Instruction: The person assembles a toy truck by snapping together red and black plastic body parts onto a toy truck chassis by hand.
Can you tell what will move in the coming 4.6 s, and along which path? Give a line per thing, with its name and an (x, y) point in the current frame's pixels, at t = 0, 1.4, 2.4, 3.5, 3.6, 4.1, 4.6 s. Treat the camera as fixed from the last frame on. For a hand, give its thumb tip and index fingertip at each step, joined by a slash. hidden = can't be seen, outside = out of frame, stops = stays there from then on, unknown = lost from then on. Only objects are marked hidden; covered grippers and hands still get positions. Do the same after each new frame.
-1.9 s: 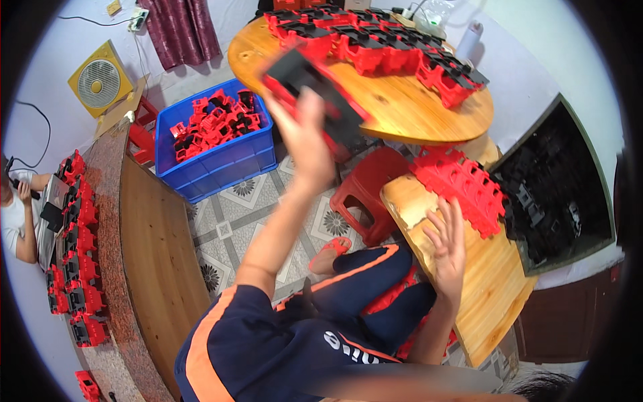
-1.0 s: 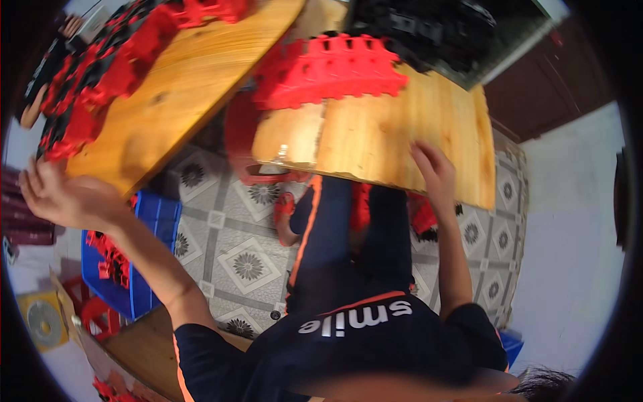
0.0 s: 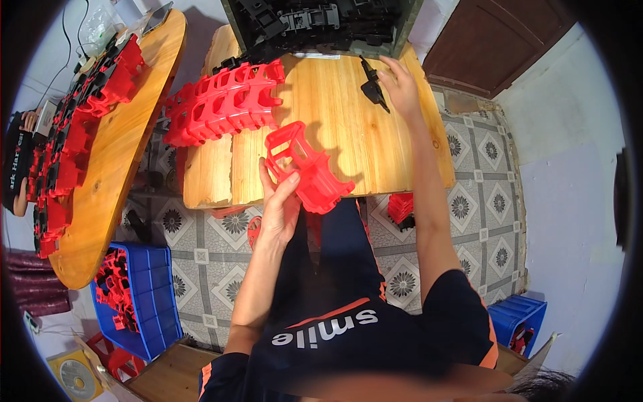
red truck body shell: (306, 169) (254, 194) (68, 257) (63, 249) stops
black truck chassis: (374, 86) (272, 172) (58, 247) (48, 253) stops
red truck body shell: (267, 93) (267, 93) (267, 93) (277, 166) (275, 169) (263, 176) (258, 186)
black truck chassis: hidden hidden hidden (262, 75) (275, 73) (262, 164) (260, 182)
left hand: (293, 174)/(266, 156) (258, 204)/(219, 175) (48, 255)/(48, 251) (272, 175)/(255, 154) (258, 181)/(256, 158) (241, 182)/(241, 152) (256, 188)/(226, 156)
right hand: (381, 68)/(380, 59) (272, 182)/(276, 159) (243, 205)/(236, 177) (286, 92)/(283, 87) (278, 72)/(280, 64) (291, 182)/(281, 164) (273, 203)/(270, 176)

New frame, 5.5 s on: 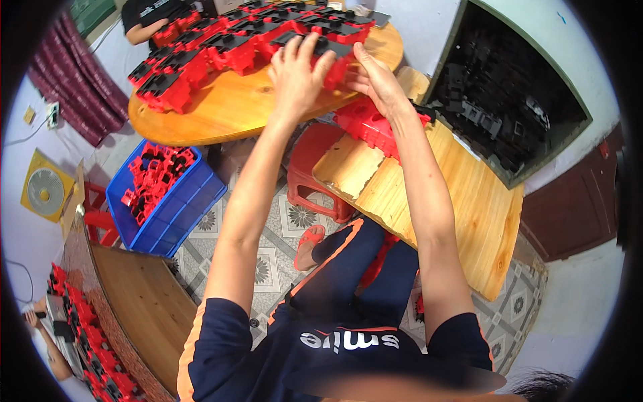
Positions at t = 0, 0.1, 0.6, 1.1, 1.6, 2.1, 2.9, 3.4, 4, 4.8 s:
red truck body shell: (424, 147) (425, 148) (430, 155) (418, 180) (391, 186) (386, 206) (384, 202) (379, 202) (379, 209) (284, 78)
black truck chassis: hidden hidden hidden hidden (456, 121) (439, 162) (448, 164) (401, 201) (398, 211) (279, 59)
left hand: (334, 59)/(315, 35) (323, 47)/(304, 28) (399, 149)/(405, 131) (416, 184)/(401, 159) (371, 174)/(384, 171) (378, 202)/(359, 181) (374, 191)/(364, 174) (376, 188)/(365, 171) (392, 210)/(366, 172) (304, 72)/(285, 45)
right hand: (356, 50)/(349, 56) (389, 59)/(381, 61) (427, 173)/(432, 168) (464, 99)/(463, 89) (468, 122)/(468, 113) (431, 112)/(431, 109) (440, 159)/(444, 152) (410, 231)/(402, 217) (405, 188)/(405, 170) (393, 80)/(384, 82)

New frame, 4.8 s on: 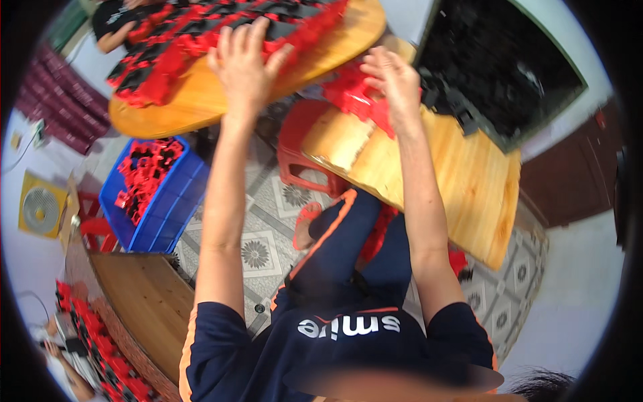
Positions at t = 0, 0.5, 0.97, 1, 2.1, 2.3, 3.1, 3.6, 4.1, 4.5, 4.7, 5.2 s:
red truck body shell: (266, 55) (278, 48) (278, 48) (278, 48) (278, 48) (278, 48) (278, 48) hidden hidden hidden hidden hidden
black truck chassis: (259, 36) (272, 27) (272, 27) (272, 27) (272, 27) (272, 27) (272, 27) hidden hidden hidden hidden hidden
red truck body shell: (397, 110) (396, 114) (409, 153) (406, 156) (389, 181) (387, 178) (387, 186) (339, 187) (222, 172) (71, 255) (76, 268) hidden
black truck chassis: (425, 93) (425, 93) (425, 93) (425, 93) (414, 181) (412, 180) (402, 188) (347, 183) (225, 170) (62, 247) (67, 266) hidden
left hand: (286, 48)/(264, 22) (370, 116)/(362, 89) (414, 159)/(382, 131) (411, 160)/(382, 135) (385, 165)/(377, 146) (386, 167)/(375, 143) (398, 179)/(379, 146) (336, 158)/(329, 139) (191, 170)/(174, 155) (54, 263)/(59, 276) (61, 280)/(73, 294) (66, 221)/(69, 227)
right hand: (380, 48)/(371, 52) (398, 131)/(401, 123) (427, 181)/(425, 170) (425, 178)/(422, 166) (425, 207)/(420, 191) (422, 208)/(418, 190) (424, 178)/(438, 160) (348, 152)/(357, 134) (259, 196)/(249, 154) (264, 210)/(253, 193) (323, 221)/(321, 212) (341, 225)/(341, 216)

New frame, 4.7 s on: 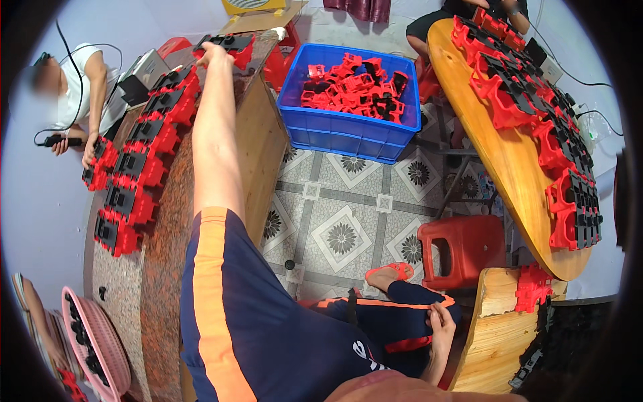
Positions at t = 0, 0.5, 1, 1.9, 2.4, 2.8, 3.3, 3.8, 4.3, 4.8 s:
red truck body shell: (532, 298) (532, 298) (528, 302) (494, 368) (494, 358) (486, 356) (487, 365) (518, 271) (520, 135) hidden
black truck chassis: (542, 388) (542, 388) (542, 388) (533, 372) (522, 392) (520, 401) (503, 390) (528, 292) (534, 126) hidden
red truck body shell: hidden hidden (525, 329) (525, 329) (525, 329) (525, 329) (525, 329) (525, 329) (525, 329) (514, 315)
left hand: (204, 41)/(197, 62) (292, 25)/(283, 31) (530, 296)/(547, 288) (499, 366)/(511, 333) (509, 350)/(513, 330) (500, 358)/(506, 332) (497, 369)/(512, 336) (522, 268)/(515, 218) (550, 122)/(535, 115) (518, 333)/(527, 298)
right hand: (432, 312)/(435, 302) (435, 329)/(440, 323) (521, 307)/(525, 305) (535, 365)/(533, 371) (506, 395)/(513, 391) (477, 393)/(490, 387) (508, 375)/(516, 368) (511, 365)/(536, 348) (492, 363)/(498, 356) (492, 338)/(500, 332)

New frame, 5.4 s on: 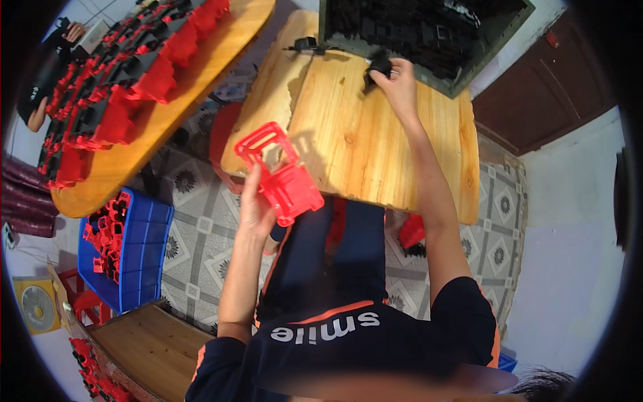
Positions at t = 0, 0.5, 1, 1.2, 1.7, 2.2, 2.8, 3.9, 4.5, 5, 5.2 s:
red truck body shell: (278, 173) (282, 181) (291, 172) (288, 179) (287, 183) (272, 161) (87, 322) hidden hidden hidden hidden
black truck chassis: (378, 70) (382, 116) (338, 143) (302, 173) (303, 179) (274, 192) (80, 313) hidden hidden hidden hidden
stack of red truck body shells: (412, 231) (412, 231) (412, 231) (412, 231) (412, 231) (412, 231) (412, 231) (412, 231) (426, 231) (426, 245) (445, 266)
left hand: (253, 164)/(270, 152) (256, 169)/(269, 161) (254, 166)/(269, 150) (262, 168)/(263, 151) (287, 175)/(267, 147) (284, 196)/(226, 161) (72, 325)/(84, 326) (153, 254)/(150, 255) (331, 263)/(336, 246) (354, 277)/(367, 265) (382, 285)/(405, 261)
right hand: (373, 72)/(384, 64) (391, 102)/(398, 96) (353, 164)/(343, 151) (320, 204)/(305, 192) (313, 211)/(300, 195) (266, 167)/(259, 148) (178, 276)/(154, 236) (278, 260)/(272, 245) (421, 219)/(434, 236) (418, 261)/(419, 254) (443, 291)/(439, 275)

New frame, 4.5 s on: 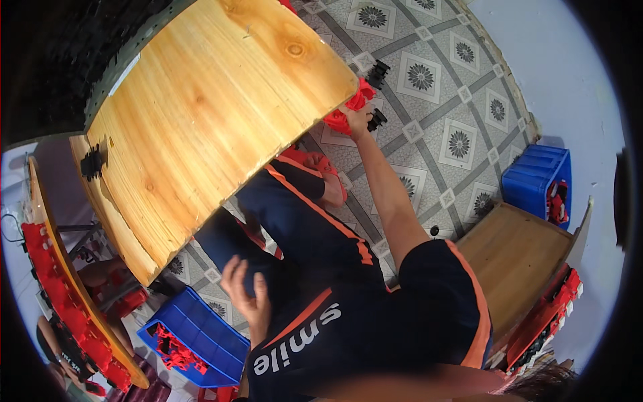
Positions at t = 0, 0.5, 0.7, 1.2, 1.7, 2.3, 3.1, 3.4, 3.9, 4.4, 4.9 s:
black truck chassis: (93, 162) (93, 162) (93, 162) (93, 162) (93, 162) (93, 162) (202, 90) (208, 113) (184, 144) (166, 273) (182, 284)
stack of red truck body shells: (348, 111) (365, 119) (394, 136) (153, 181) (137, 162) (119, 204) stops
red truck body shell: hidden hidden hidden (130, 134) (135, 138) (135, 292) (177, 278) (182, 275) (174, 263) (180, 284) (182, 292)
left hand: (258, 274)/(244, 262) (293, 259)/(291, 240) (318, 252)/(308, 221) (162, 264)/(123, 218) (160, 173)/(116, 160) (136, 323)/(124, 281) (170, 305)/(163, 274) (169, 303)/(161, 260) (169, 288)/(148, 260) (177, 297)/(141, 268) (170, 298)/(139, 267)
right hand: (336, 101)/(370, 99) (377, 138)/(373, 127) (422, 159)/(404, 142) (202, 154)/(184, 200) (150, 139)/(159, 130) (61, 201)/(66, 182) (230, 81)/(227, 64) (208, 68)/(184, 66) (208, 149)/(202, 133) (190, 281)/(182, 273) (160, 274)/(146, 253)

